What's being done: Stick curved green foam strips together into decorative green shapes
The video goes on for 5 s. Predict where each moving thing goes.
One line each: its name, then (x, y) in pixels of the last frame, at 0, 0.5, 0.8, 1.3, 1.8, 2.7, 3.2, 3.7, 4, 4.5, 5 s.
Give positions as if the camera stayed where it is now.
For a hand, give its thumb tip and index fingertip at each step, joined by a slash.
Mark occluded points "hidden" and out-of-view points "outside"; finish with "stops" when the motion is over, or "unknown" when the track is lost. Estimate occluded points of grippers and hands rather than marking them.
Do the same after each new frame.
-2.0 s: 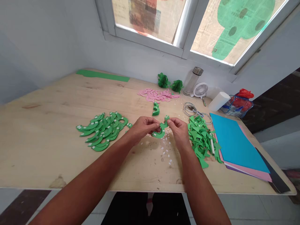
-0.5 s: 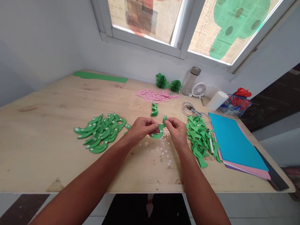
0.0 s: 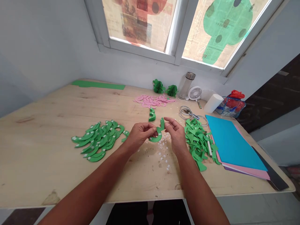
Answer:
left hand: (159, 129)/(157, 134) (159, 129)/(159, 133) (160, 130)/(159, 135) (161, 131)/(160, 135) (159, 130)/(159, 135) (159, 129)/(160, 130) (160, 128)/(160, 126) (160, 129)/(161, 126) (161, 130)/(161, 126) (160, 130)/(159, 124) (158, 130)/(158, 125)
right hand: (165, 124)/(164, 119) (165, 124)/(160, 126) (166, 125)/(162, 128) (166, 124)/(163, 128) (163, 125)/(161, 129) (163, 125)/(161, 130) (160, 128)/(156, 130) (160, 128)/(156, 130) (161, 127)/(157, 131) (161, 127)/(157, 129) (165, 126)/(163, 123)

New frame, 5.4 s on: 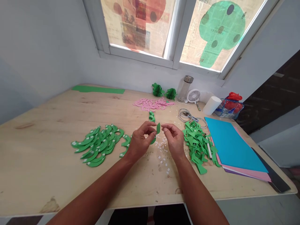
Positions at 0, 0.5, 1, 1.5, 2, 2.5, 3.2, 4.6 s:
left hand: (157, 133)/(156, 127) (157, 133)/(156, 129) (157, 133)/(157, 135) (158, 135)/(159, 137) (159, 135)/(161, 134) (159, 135)/(161, 135) stops

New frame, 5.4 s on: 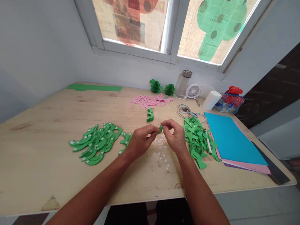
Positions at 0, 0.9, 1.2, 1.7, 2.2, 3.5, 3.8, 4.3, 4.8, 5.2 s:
left hand: (157, 134)/(160, 134) (158, 134)/(159, 135) (157, 133)/(160, 134) (157, 133)/(160, 134) (157, 134)/(160, 135) (157, 132)/(157, 129) stops
right hand: (165, 127)/(160, 126) (160, 129)/(160, 126) (160, 129)/(161, 125) (160, 129)/(160, 125) (160, 128)/(160, 126) (161, 130)/(156, 127) (159, 128)/(155, 128) (160, 129)/(155, 127) (160, 128)/(157, 127) (161, 127)/(157, 128)

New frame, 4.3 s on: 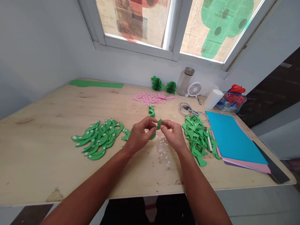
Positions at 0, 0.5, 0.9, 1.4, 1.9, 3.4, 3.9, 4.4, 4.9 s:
left hand: (157, 129)/(157, 124) (158, 129)/(158, 125) (157, 130)/(158, 126) (157, 130)/(161, 123) (157, 130)/(160, 124) (158, 132)/(160, 128) (160, 134)/(158, 131) (160, 133)/(158, 130) (159, 129)/(156, 126)

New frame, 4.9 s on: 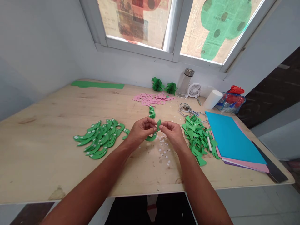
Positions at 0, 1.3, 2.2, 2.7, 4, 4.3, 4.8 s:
curved green foam piece: (157, 129) (158, 131) (158, 129) (158, 128) (156, 123) (156, 123) (153, 122)
left hand: (160, 129)/(157, 126) (158, 130)/(157, 133) (159, 128)/(157, 132) (159, 128)/(157, 131) (157, 125)/(155, 127) (158, 125)/(155, 129) (156, 124)/(153, 128)

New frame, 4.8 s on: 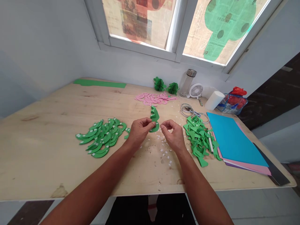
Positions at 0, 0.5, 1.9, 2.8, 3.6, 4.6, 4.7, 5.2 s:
curved green foam piece: (156, 122) (158, 122) (159, 122) (160, 123) (159, 122) (162, 125) (159, 123) (157, 122)
right hand: (162, 127)/(160, 128) (159, 128)/(159, 131) (161, 128)/(160, 132) (161, 128)/(160, 133) (161, 128)/(159, 132) (161, 131)/(156, 133) (161, 131)/(155, 131) (161, 126)/(159, 129)

